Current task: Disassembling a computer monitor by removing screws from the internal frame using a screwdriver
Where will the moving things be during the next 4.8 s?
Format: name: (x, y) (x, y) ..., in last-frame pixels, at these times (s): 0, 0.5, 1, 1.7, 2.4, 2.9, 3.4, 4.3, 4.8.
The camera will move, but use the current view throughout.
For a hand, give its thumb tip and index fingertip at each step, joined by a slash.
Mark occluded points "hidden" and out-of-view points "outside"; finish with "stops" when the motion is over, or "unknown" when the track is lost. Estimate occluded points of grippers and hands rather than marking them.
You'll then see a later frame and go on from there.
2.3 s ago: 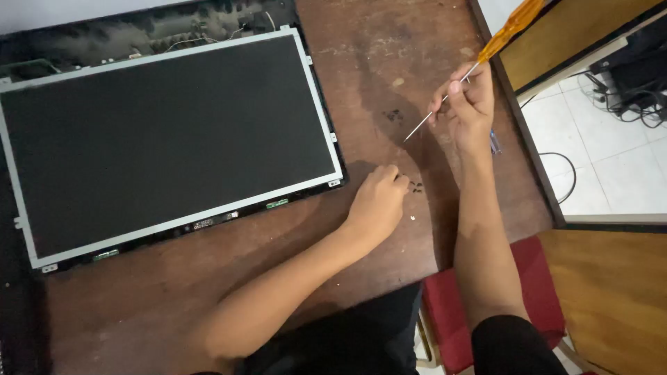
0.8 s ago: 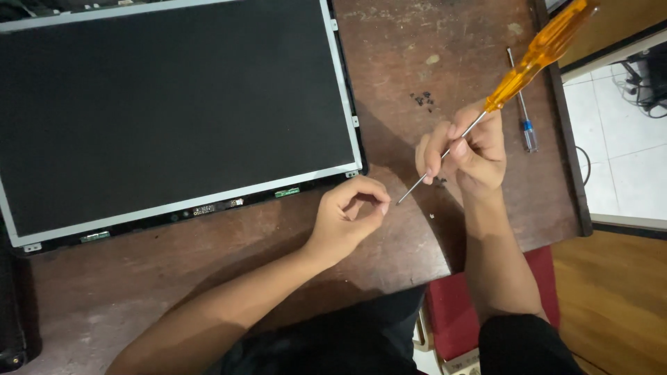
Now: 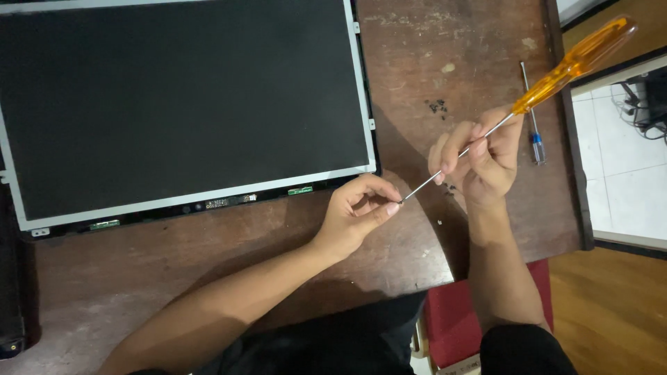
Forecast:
long screwdriver with orange handle: (513, 114) (487, 151) (380, 140) (328, 137) (312, 171) (375, 137) (327, 139) (508, 40) (457, 96)
tiny black screw: (401, 201) hidden hidden (228, 185) (214, 195) (241, 192) hidden hidden hidden
left hand: (399, 205)/(400, 194) (397, 210)/(397, 200) (265, 214)/(268, 203) (211, 193)/(203, 199) (207, 200)/(193, 191) (202, 209)/(189, 205) (191, 210)/(166, 185) (227, 199)/(234, 196) (226, 207)/(240, 207)
right hand: (483, 137)/(483, 132) (484, 146)/(490, 137) (388, 141)/(401, 148) (319, 132)/(322, 129) (301, 171)/(290, 162) (347, 154)/(363, 130) (280, 163)/(302, 157) (476, 43)/(504, 21) (464, 72)/(460, 73)

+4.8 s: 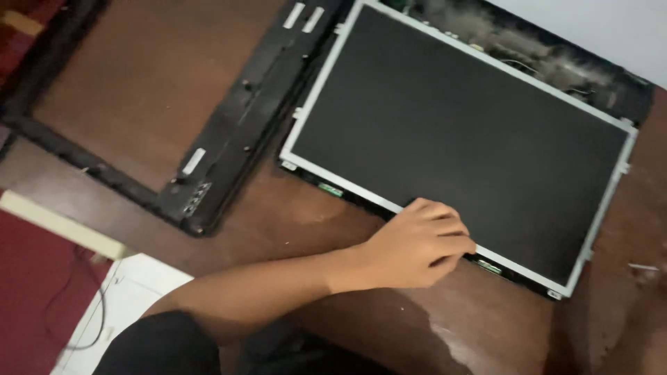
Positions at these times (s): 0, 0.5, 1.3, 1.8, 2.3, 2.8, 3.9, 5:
long screwdriver with orange handle: (648, 268) outside outside outside outside outside outside outside
left hand: (457, 247)/(468, 256) (461, 246)/(472, 250) (589, 257)/(610, 250) (591, 236)/(607, 248) (587, 240)/(604, 252) (595, 253)/(601, 255) (622, 261)/(628, 264) (583, 317)/(603, 321)
right hand: outside/(664, 250) (658, 221)/(652, 212) outside outside outside (665, 262)/(655, 242) outside unknown

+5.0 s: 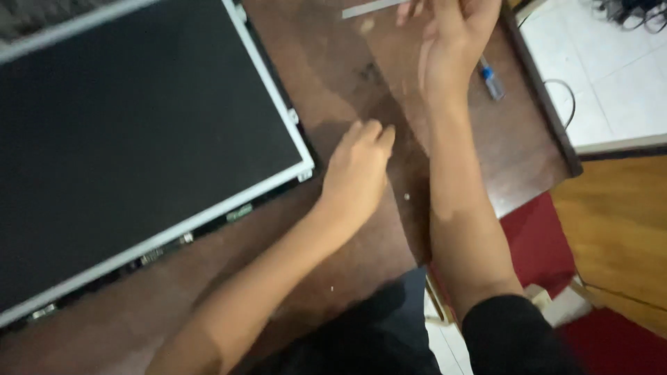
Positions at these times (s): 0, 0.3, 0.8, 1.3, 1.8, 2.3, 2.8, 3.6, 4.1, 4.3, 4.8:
long screwdriver with orange handle: outside outside (439, 12) (404, 58) (397, 91) (403, 88) outside outside outside outside outside
monitor with exposed LCD panel: (120, 130) (120, 130) (120, 130) (120, 130) (120, 130) (120, 130) (69, 155) (58, 146) (74, 128) stops
tiny black screw: hidden hidden (297, 97) (275, 146) (272, 146) (274, 145) (309, 69) (287, 94) (284, 93) stops
left hand: (373, 155)/(386, 144) (369, 163)/(384, 166) (282, 142)/(281, 133) (281, 146)/(273, 136) (272, 147)/(273, 137) (280, 149)/(272, 129) (255, 128)/(196, 77) (266, 113)/(265, 88) (297, 79)/(300, 80) (296, 85)/(298, 85) (285, 97)/(287, 86)

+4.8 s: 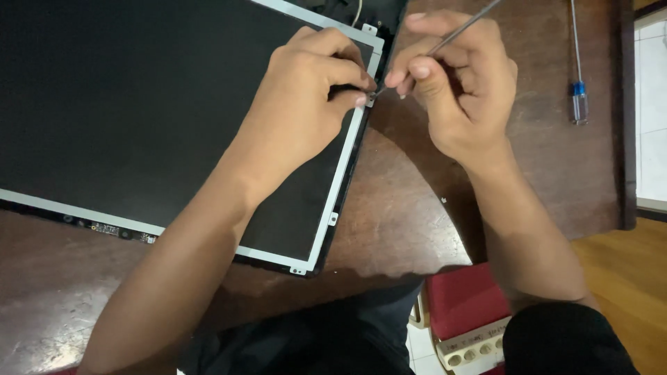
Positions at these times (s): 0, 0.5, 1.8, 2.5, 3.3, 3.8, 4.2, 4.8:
long screwdriver with orange handle: (482, 14) outside outside (485, 49) (438, 34) (462, 62) (480, 72) outside
left hand: (369, 96)/(376, 87) (377, 97)/(379, 88) (369, 100)/(379, 90) (358, 94)/(375, 106) (353, 88)/(366, 112) (370, 90)/(400, 91) (379, 87)/(376, 115) (405, 147)/(416, 162)
right hand: (421, 57)/(420, 28) (434, 49)/(441, 23) (421, 61)/(419, 36) (395, 84)/(398, 59) (392, 75)/(388, 44) (402, 78)/(402, 57) (392, 88)/(439, 73) outside/(469, 1)

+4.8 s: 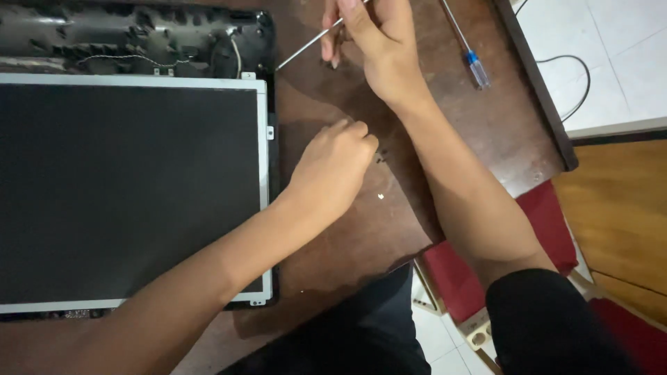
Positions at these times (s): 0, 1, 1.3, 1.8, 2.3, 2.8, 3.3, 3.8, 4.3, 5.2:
long screwdriver with orange handle: (339, 23) outside outside outside outside outside outside outside outside outside
monitor with exposed LCD panel: (89, 172) (58, 179) (63, 176) stops
tiny black screw: hidden (272, 50) (269, 57) (264, 52) (256, 52) (261, 65) hidden hidden hidden hidden
left hand: (343, 161)/(357, 171) (264, 54)/(275, 40) (267, 64)/(276, 42) (264, 68)/(267, 42) (260, 72)/(258, 36) (263, 51)/(277, 41) (265, 50)/(239, 55) (261, 58)/(252, 63) (273, 68)/(258, 75) (269, 66)/(280, 60)
right hand: (346, 0)/(331, 29) (353, 9)/(372, 2) (360, 6)/(377, 2) (344, 7)/(360, 0) (309, 32)/(334, 4) (301, 24)/outside (234, 18)/outside (233, 41)/(234, 15) (231, 58)/(250, 43) (228, 32)/(239, 20)

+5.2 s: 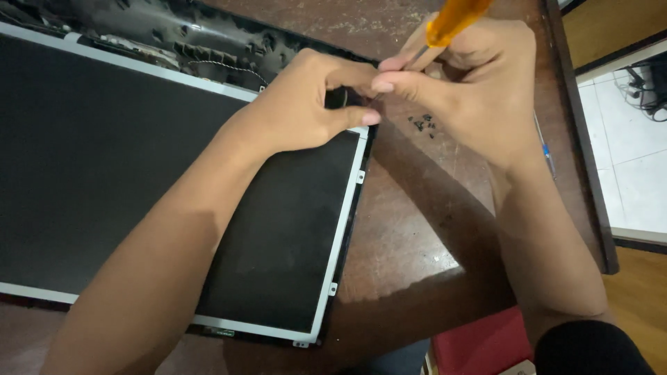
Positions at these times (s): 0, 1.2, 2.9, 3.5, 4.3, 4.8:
long screwdriver with orange handle: (434, 40) (436, 49) (429, 146) outside outside outside
monitor with exposed LCD panel: (151, 169) (151, 169) (202, 162) (221, 132) stops
left hand: (374, 114)/(388, 112) (372, 101)/(394, 121) (54, 164)/(75, 152) outside outside outside
right hand: (371, 83)/(384, 75) (380, 74)/(387, 70) (436, 156)/(476, 117) outside outside outside

